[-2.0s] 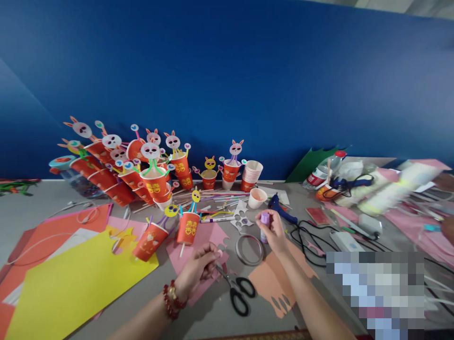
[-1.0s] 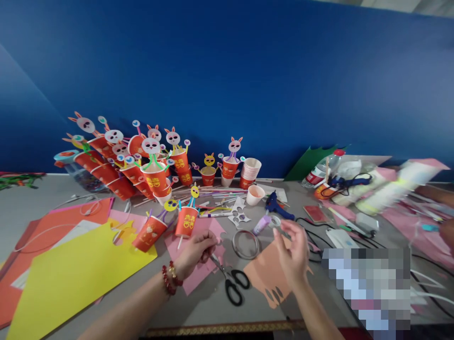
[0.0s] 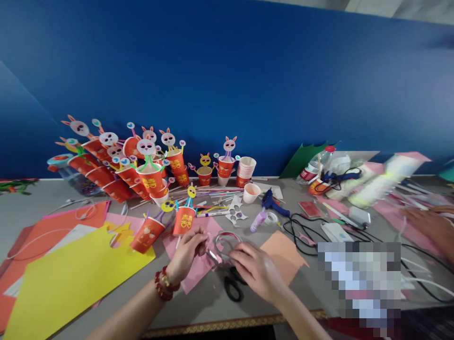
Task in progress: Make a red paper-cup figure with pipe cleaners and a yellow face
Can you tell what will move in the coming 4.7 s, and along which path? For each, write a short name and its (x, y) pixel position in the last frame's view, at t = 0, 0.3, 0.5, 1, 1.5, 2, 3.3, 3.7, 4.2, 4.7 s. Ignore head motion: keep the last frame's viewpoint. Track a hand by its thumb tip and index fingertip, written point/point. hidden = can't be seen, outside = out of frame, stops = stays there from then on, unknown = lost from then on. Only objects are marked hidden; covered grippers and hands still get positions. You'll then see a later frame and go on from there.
thin white tape roll: (228, 245) (222, 232) (221, 231) (222, 223) (217, 221) (216, 222) (213, 220) (214, 220) (215, 223) (214, 232)
left hand: (209, 234)/(205, 240) (210, 228)/(210, 235) (217, 235)/(214, 240) (211, 240)/(214, 245) (211, 241)/(215, 243) (212, 242)/(216, 244) (211, 238)/(214, 239) (211, 239)/(215, 239) (213, 236)/(214, 241) (215, 233)/(215, 240)
right hand: (236, 259)/(228, 259) (229, 236)/(220, 233) (225, 230)/(221, 230) (230, 227)/(230, 212) (231, 227)/(229, 224) (229, 226)/(229, 229) (229, 231)/(223, 231) (229, 230)/(226, 233) (236, 220)/(234, 219) (223, 231)/(221, 230)

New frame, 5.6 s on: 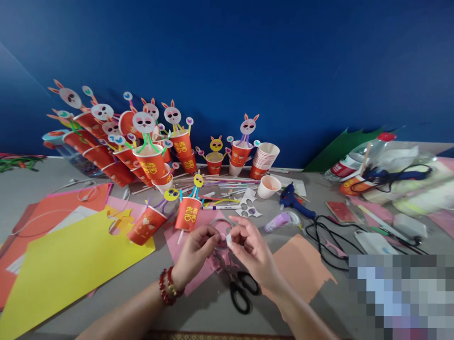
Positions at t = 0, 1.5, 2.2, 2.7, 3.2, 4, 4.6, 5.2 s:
right hand: (231, 240)/(230, 219) (231, 243)/(223, 226) (233, 245)/(222, 225) (231, 246)/(224, 228) (230, 242)/(228, 242) (231, 242)/(227, 246) stops

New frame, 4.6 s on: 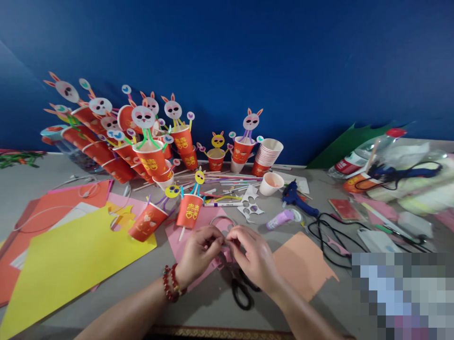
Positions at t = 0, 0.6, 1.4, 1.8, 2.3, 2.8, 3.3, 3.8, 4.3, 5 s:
left hand: (221, 238)/(223, 245) (223, 237)/(221, 244) (221, 238)/(223, 244) (221, 239)/(224, 245) (223, 233)/(221, 243) (217, 227)/(218, 236) (223, 237)/(226, 245) (225, 238)/(225, 243) (225, 235)/(223, 242) (228, 238)/(224, 244)
right hand: (233, 241)/(228, 245) (233, 241)/(226, 245) (231, 240)/(228, 243) (230, 239)/(229, 245) (232, 242)/(225, 245) (233, 242)/(229, 239) (232, 237)/(232, 232) (234, 234)/(234, 231) (232, 234)/(234, 229) (230, 234)/(234, 227)

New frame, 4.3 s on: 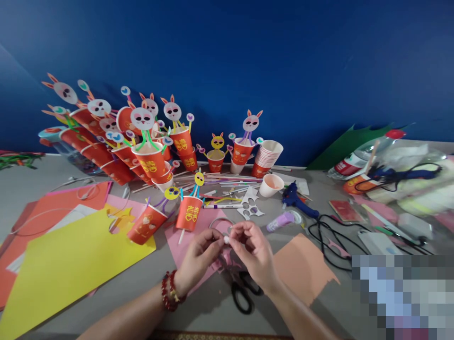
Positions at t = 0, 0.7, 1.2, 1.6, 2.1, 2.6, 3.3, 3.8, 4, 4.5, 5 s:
right hand: (232, 237)/(235, 232) (231, 237)/(234, 229) (230, 236)/(232, 228) (235, 242)/(230, 235) (233, 242)/(226, 234) (234, 242)/(227, 234) (236, 237)/(231, 225) (235, 243)/(227, 229) (233, 244)/(227, 230) (230, 242)/(228, 226) (235, 242)/(232, 226)

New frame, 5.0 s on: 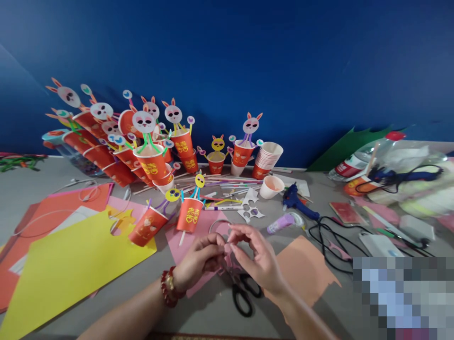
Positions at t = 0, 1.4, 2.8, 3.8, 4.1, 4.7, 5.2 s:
red cup figure with yellow face and blue arms: (189, 215) (191, 215) (219, 249) (216, 248) (209, 238) (190, 228) (201, 224)
small round paper cutout: (227, 247) (238, 235) (250, 220) (246, 221) (243, 223) (237, 228) (235, 228)
left hand: (227, 246)/(223, 251) (196, 210)/(182, 205) (220, 250)/(207, 235) (219, 247)/(208, 236) (211, 236)/(200, 233) (192, 222)/(181, 229) (195, 216)/(201, 222)
right hand: (235, 244)/(232, 228) (243, 226)/(242, 216) (253, 219)/(257, 208) (250, 219)/(255, 208) (248, 221)/(252, 209) (240, 227)/(240, 216) (237, 226)/(238, 216)

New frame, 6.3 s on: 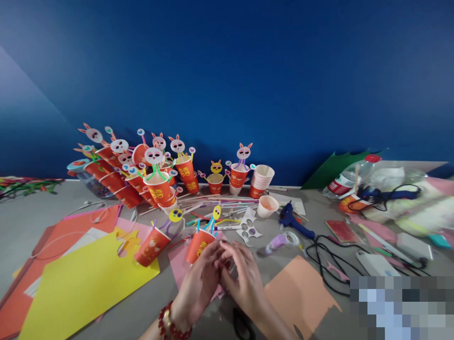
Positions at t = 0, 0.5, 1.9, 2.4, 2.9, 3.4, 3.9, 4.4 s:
small round paper cutout: hidden (221, 259) (223, 269) (221, 267) (220, 265) (218, 263) stops
left hand: (216, 254)/(222, 241) (220, 256)/(219, 265) (216, 265)/(222, 267) (214, 274)/(226, 262) (219, 267)/(222, 272) (216, 255)/(216, 258) stops
right hand: (226, 265)/(219, 243) (230, 259)/(228, 243) (234, 275)/(229, 266) (229, 264)/(237, 233) (226, 265)/(235, 235) (225, 264)/(224, 265) (227, 260)/(223, 259) (226, 259)/(221, 258)

